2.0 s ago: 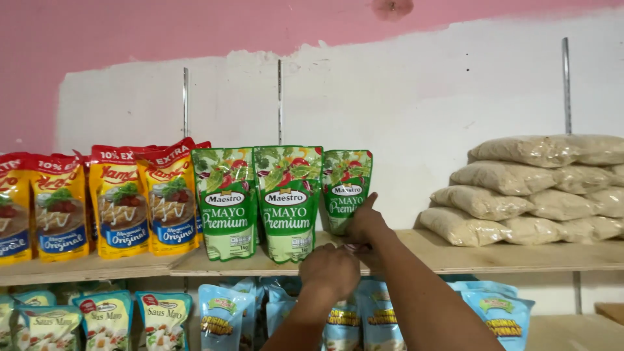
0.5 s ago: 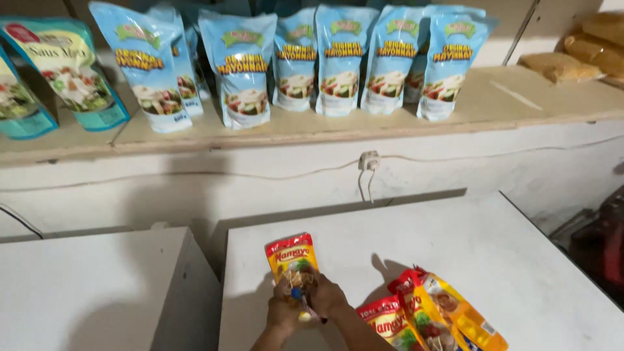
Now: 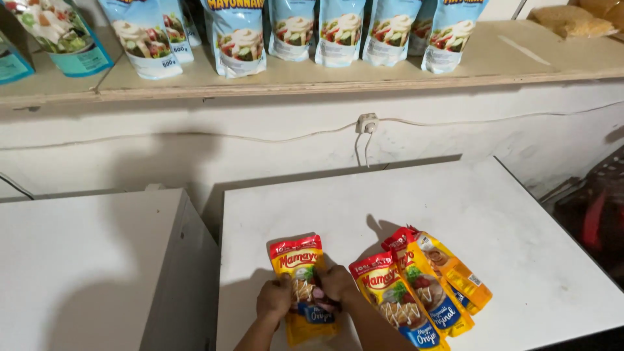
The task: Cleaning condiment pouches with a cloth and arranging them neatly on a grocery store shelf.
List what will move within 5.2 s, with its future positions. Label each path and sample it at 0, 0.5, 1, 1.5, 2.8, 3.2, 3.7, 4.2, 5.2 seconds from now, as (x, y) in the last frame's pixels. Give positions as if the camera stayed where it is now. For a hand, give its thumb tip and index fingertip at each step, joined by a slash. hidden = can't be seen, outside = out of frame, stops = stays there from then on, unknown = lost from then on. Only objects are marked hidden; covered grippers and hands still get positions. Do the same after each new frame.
yellow Mamayo mayonnaise pouch: (303, 287) (311, 297) (334, 257) (354, 208) outside outside outside outside hidden
yellow Mamayo mayonnaise pouch: (396, 304) (396, 304) (396, 304) (396, 304) hidden hidden hidden hidden (384, 285)
small pink cloth: (321, 295) (333, 320) (355, 286) (375, 243) outside outside outside (389, 17) (413, 292)
left hand: (286, 275)/(286, 291) (285, 285)/(295, 290) (303, 253)/(313, 254) (321, 201)/(329, 204) outside outside outside outside (370, 269)/(362, 259)
right hand: (316, 268)/(324, 277) (334, 287)/(333, 292) (365, 254)/(363, 262) (392, 205)/(384, 212) outside outside outside outside (402, 258)/(406, 261)

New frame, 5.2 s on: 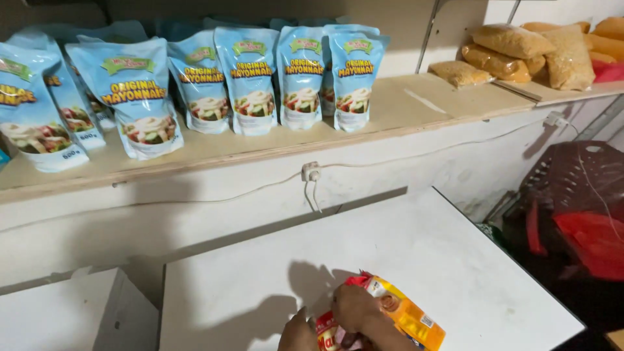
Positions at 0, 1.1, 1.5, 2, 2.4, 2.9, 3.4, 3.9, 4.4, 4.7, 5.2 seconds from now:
yellow Mamayo mayonnaise pouch: (329, 334) (240, 298) outside (249, 329) (250, 291) outside outside outside outside stops
small pink cloth: (349, 339) (286, 315) (284, 339) outside (296, 322) (283, 16) outside outside outside (292, 117) (328, 278)
left hand: (313, 320)/(306, 310) (221, 283)/(217, 280) (207, 322)/(208, 316) (220, 343)/(220, 339) (212, 300)/(213, 295) outside outside outside outside (253, 43)/outside (310, 250)/(309, 229)
right hand: (335, 305)/(340, 307) (269, 284)/(269, 283) (260, 311)/(267, 310) (277, 326)/(278, 327) (290, 279)/(289, 286) outside outside outside outside (268, 41)/(256, 23) (313, 247)/(313, 238)

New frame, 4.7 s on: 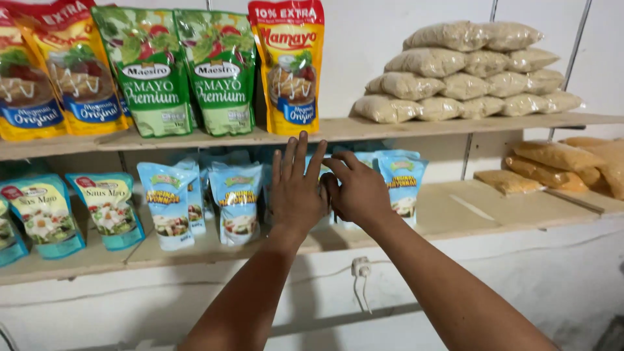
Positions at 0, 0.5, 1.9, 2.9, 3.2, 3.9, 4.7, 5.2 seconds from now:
yellow Mamayo mayonnaise pouch: outside outside outside outside outside (408, 88) (388, 36) (364, 48)
small pink cloth: (346, 228) outside outside outside outside (428, 97) hidden hidden
left hand: (321, 175)/(323, 140) outside/(356, 333) outside outside (330, 329)/(327, 338) outside/(373, 11) outside (328, 131)/(317, 115)
right hand: (332, 176)/(326, 165) outside/(360, 343) outside outside (386, 329)/(379, 341) (451, 31)/(481, 19) (358, 102)/(397, 29) (351, 104)/(378, 33)

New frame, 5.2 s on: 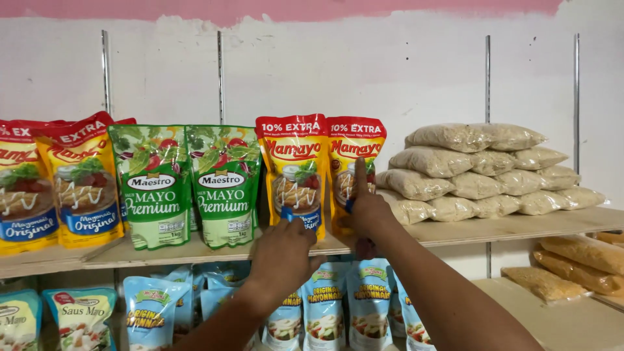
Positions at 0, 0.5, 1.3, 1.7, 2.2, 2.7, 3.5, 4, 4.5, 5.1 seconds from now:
yellow Mamayo mayonnaise pouch: (353, 175) (347, 175) (354, 183) (344, 181) (345, 172) (349, 173) (343, 169) (350, 188) stops
small pink cloth: hidden hidden hidden (347, 193) (345, 175) (375, 182) (379, 193) (427, 286) outside outside
left hand: (320, 257)/(310, 240) (313, 260)/(307, 252) (316, 263)/(310, 255) (361, 264)/(347, 243) (393, 251)/(359, 228) (376, 228)/(370, 215) (356, 217)/(347, 220) (376, 324)/(366, 289) outside outside
right hand: (344, 222)/(365, 161) (351, 174)/(352, 167) (354, 174)/(361, 173) (341, 153)/(341, 173) (350, 140)/(347, 138) (366, 148)/(367, 143) (366, 151)/(377, 137) (363, 274)/(362, 259) outside outside

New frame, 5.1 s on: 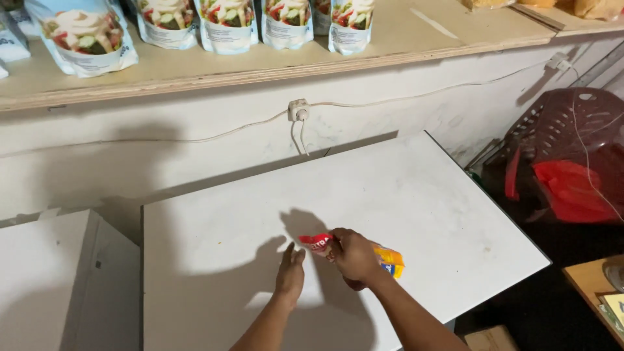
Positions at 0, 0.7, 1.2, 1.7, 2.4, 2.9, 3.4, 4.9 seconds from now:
yellow Mamayo mayonnaise pouch: (359, 255) (289, 238) (297, 230) (317, 163) outside outside outside hidden
small pink cloth: (372, 230) (340, 256) (328, 264) (345, 198) outside outside outside hidden
left hand: (301, 252)/(295, 244) (275, 213)/(266, 211) (270, 228)/(268, 222) (272, 135)/(273, 128) outside unknown
right hand: (334, 242)/(331, 241) (323, 206)/(319, 208) (326, 221)/(322, 220) (358, 142)/(352, 138) outside outside outside unknown

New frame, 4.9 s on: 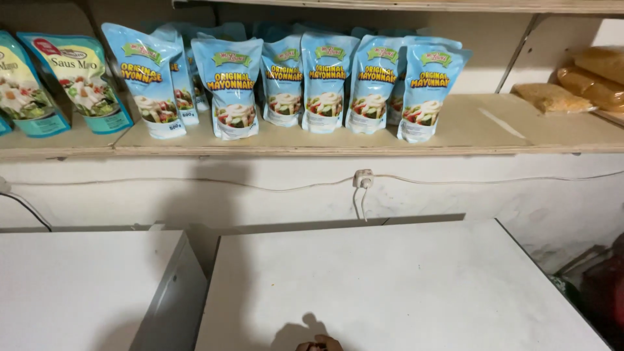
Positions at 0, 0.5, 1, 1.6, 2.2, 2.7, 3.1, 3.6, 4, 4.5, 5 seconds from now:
small pink cloth: hidden hidden hidden hidden hidden (294, 247) (267, 286) (226, 270) hidden hidden hidden

